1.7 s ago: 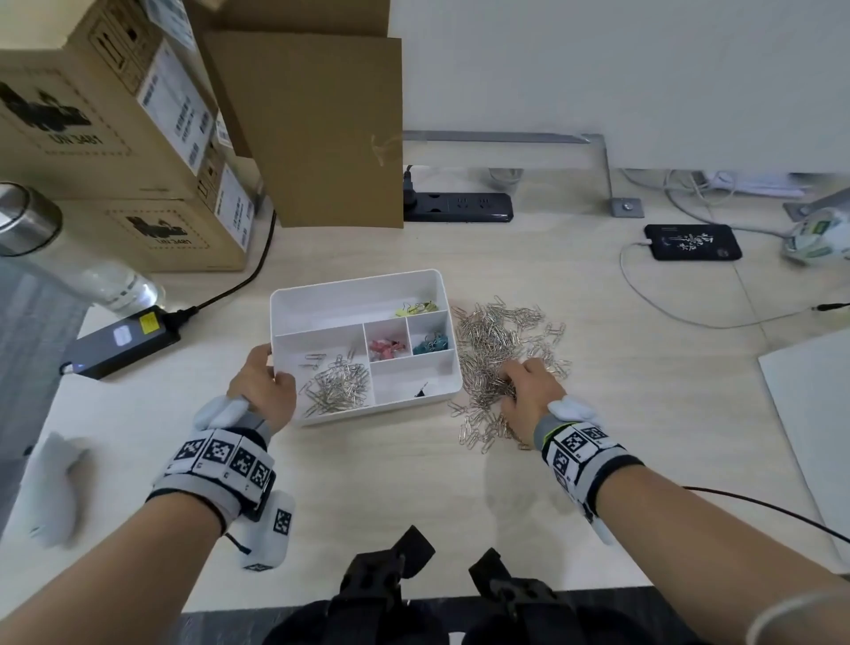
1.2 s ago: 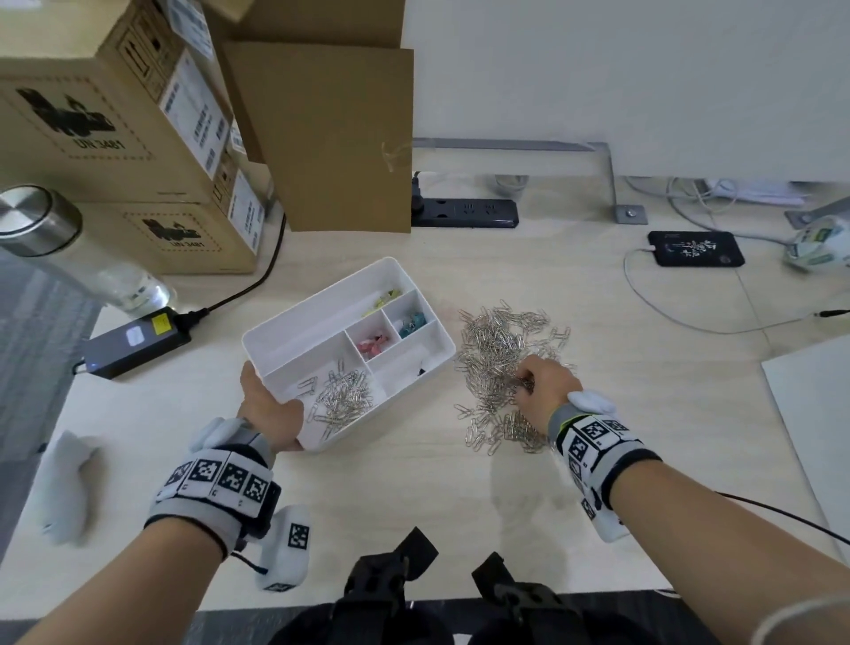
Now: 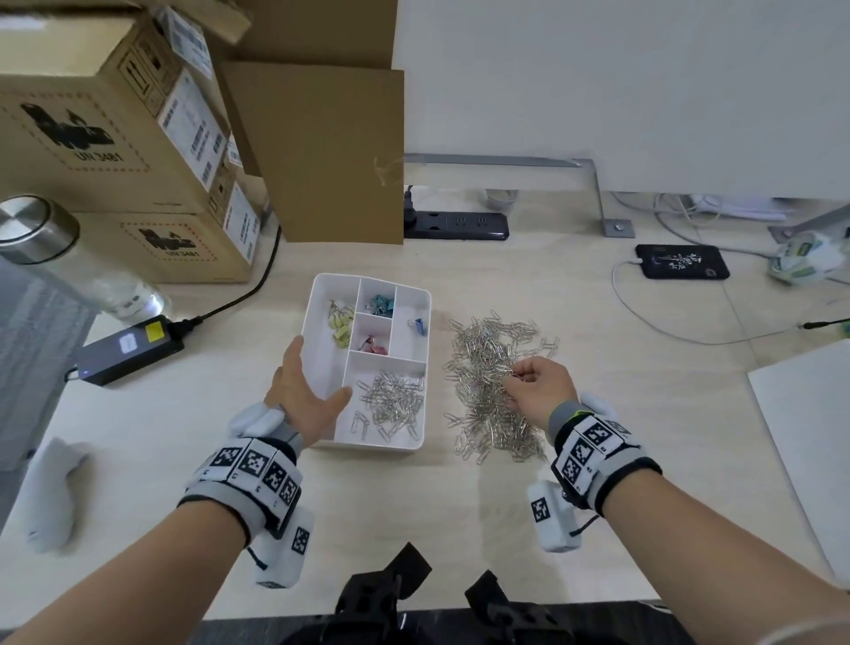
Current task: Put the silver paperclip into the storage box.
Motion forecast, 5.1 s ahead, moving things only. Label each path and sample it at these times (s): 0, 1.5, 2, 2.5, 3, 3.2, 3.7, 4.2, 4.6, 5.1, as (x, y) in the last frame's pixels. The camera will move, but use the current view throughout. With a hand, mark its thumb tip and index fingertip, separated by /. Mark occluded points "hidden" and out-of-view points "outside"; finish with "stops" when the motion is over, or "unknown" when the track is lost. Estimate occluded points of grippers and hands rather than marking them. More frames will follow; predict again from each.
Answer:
bunch of silver paperclips: hidden hidden (487, 386) (502, 387) (450, 370) (403, 394) hidden hidden hidden hidden
left hand: (349, 389)/(294, 339) (361, 392)/(310, 352) stops
right hand: (506, 383)/(507, 372) (480, 407)/(504, 360) (488, 400)/(486, 382) (489, 394)/(492, 387) (438, 377)/(435, 371) (395, 406)/(398, 388) (455, 362)/(452, 352) (459, 336)/(479, 302) (455, 363)/(463, 344) (448, 342)/(448, 330)

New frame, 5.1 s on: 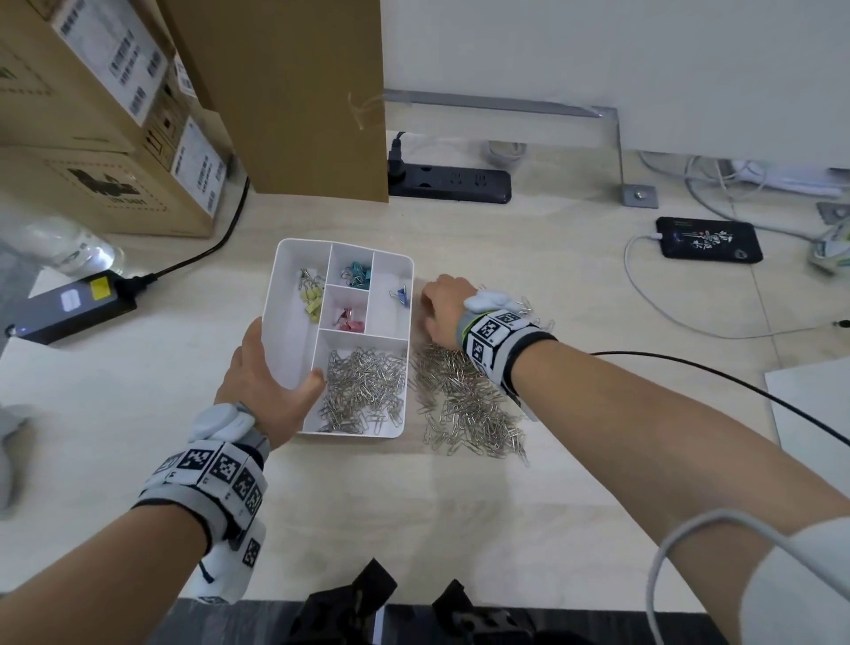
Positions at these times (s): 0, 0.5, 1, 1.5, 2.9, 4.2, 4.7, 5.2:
pile of silver paperclips: (465, 396) (470, 399) (470, 399) (471, 406) (449, 401) (434, 431) stops
bunch of silver paperclips: hidden hidden hidden hidden hidden (451, 342) (363, 370) hidden
right hand: (427, 318)/(430, 304) (466, 302)/(474, 283) (459, 322)/(462, 327) (459, 339)/(466, 335) (433, 399)/(449, 350) (433, 354)/(435, 341) (371, 366)/(364, 353) (451, 365)/(467, 341)

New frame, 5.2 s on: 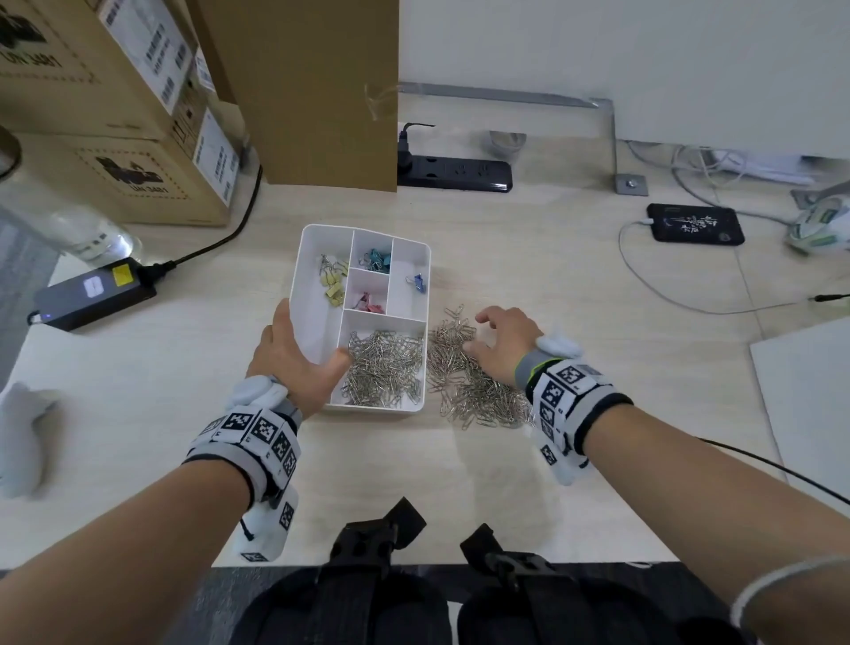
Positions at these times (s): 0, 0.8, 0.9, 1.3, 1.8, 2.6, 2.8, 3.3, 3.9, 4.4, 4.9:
pile of silver paperclips: (473, 376) (473, 376) (473, 376) (473, 376) (473, 376) (459, 366) (455, 369) (463, 380) stops
bunch of silver paperclips: hidden (484, 349) (487, 348) (487, 346) (398, 352) hidden hidden hidden hidden hidden hidden
bunch of silver paperclips: hidden hidden hidden hidden hidden hidden hidden hidden (472, 329) (381, 349) hidden
right hand: (465, 341)/(477, 320) (485, 356)/(476, 348) (487, 354)/(478, 350) (488, 352)/(486, 345) (394, 358)/(387, 342) (441, 367)/(455, 317) (443, 373)/(442, 331) (471, 350)/(452, 343) (475, 337)/(466, 329) (393, 356)/(373, 339) (440, 333)/(435, 323)

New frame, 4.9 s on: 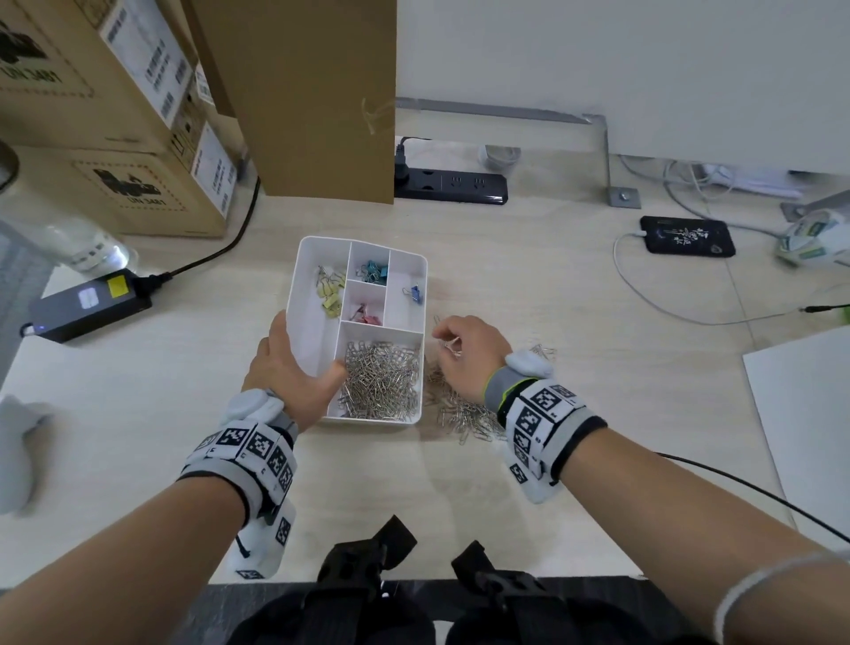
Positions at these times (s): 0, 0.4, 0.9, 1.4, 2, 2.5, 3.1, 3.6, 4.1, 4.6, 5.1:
white compartment storage box: (357, 330) (357, 330) (357, 330) (357, 330) (357, 330) (357, 330) (357, 330) (357, 330) (356, 329) (346, 331) (329, 331)
bunch of silver paperclips: hidden hidden hidden (455, 339) (389, 355) hidden hidden hidden hidden hidden hidden
left hand: (339, 361)/(283, 312) (340, 361)/(284, 313) (338, 360)/(280, 312) (338, 360)/(279, 312) (340, 363)/(282, 313) (340, 362)/(283, 313) (340, 361)/(283, 315) (341, 360)/(285, 313) (337, 358)/(291, 313) (323, 360)/(286, 314) (307, 358)/(266, 311)
right hand: (438, 345)/(433, 334) (462, 410)/(482, 353) (471, 379)/(464, 372) (447, 352)/(443, 348) (388, 354)/(386, 345) (497, 342)/(500, 333) (477, 356)/(481, 360) (439, 331)/(438, 323) (438, 351)/(430, 337) (441, 391)/(437, 380) (430, 403)/(423, 391)

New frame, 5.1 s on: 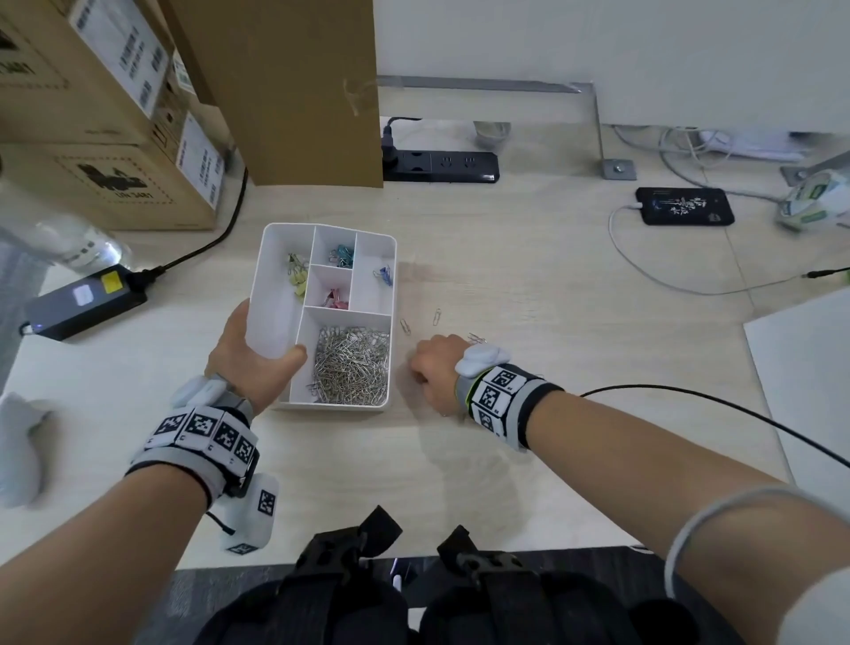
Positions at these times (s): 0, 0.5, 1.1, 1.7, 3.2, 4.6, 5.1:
white compartment storage box: (321, 317) (325, 317) (333, 313) (367, 313) stops
pile of silver paperclips: (461, 389) (466, 390) (466, 390) (454, 382) (455, 388) (480, 366) (473, 387)
left hand: (301, 344)/(259, 299) (304, 349)/(258, 305) (311, 348)/(268, 308) (340, 340)/(296, 293) (341, 345)/(292, 300) (325, 346)/(283, 304) (350, 343)/(303, 301)
right hand: (427, 384)/(421, 373) (415, 331)/(404, 320) (432, 320)/(436, 315) (448, 409)/(439, 358) (407, 322)/(394, 321) (432, 393)/(428, 385) (460, 412)/(460, 357)

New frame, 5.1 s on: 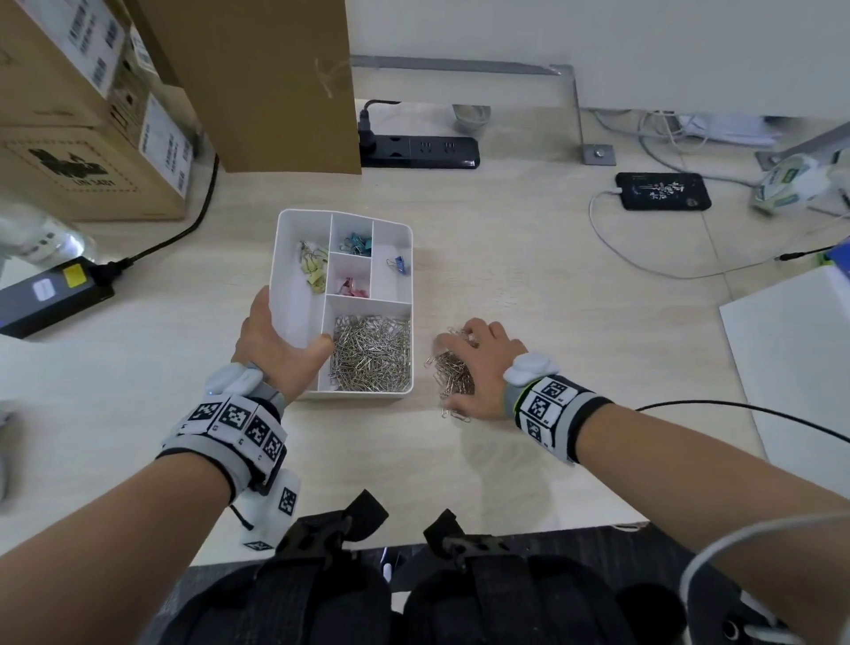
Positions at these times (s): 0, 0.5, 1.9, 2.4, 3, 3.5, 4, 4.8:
bunch of silver paperclips: hidden hidden hidden hidden (465, 361) (478, 335) (382, 328) hidden
right hand: (443, 400)/(442, 345) (464, 355)/(455, 352) (436, 315)/(428, 312) (464, 426)/(470, 349) (472, 375)/(470, 362) (469, 337)/(473, 336) (375, 336)/(370, 316) (471, 385)/(471, 333)

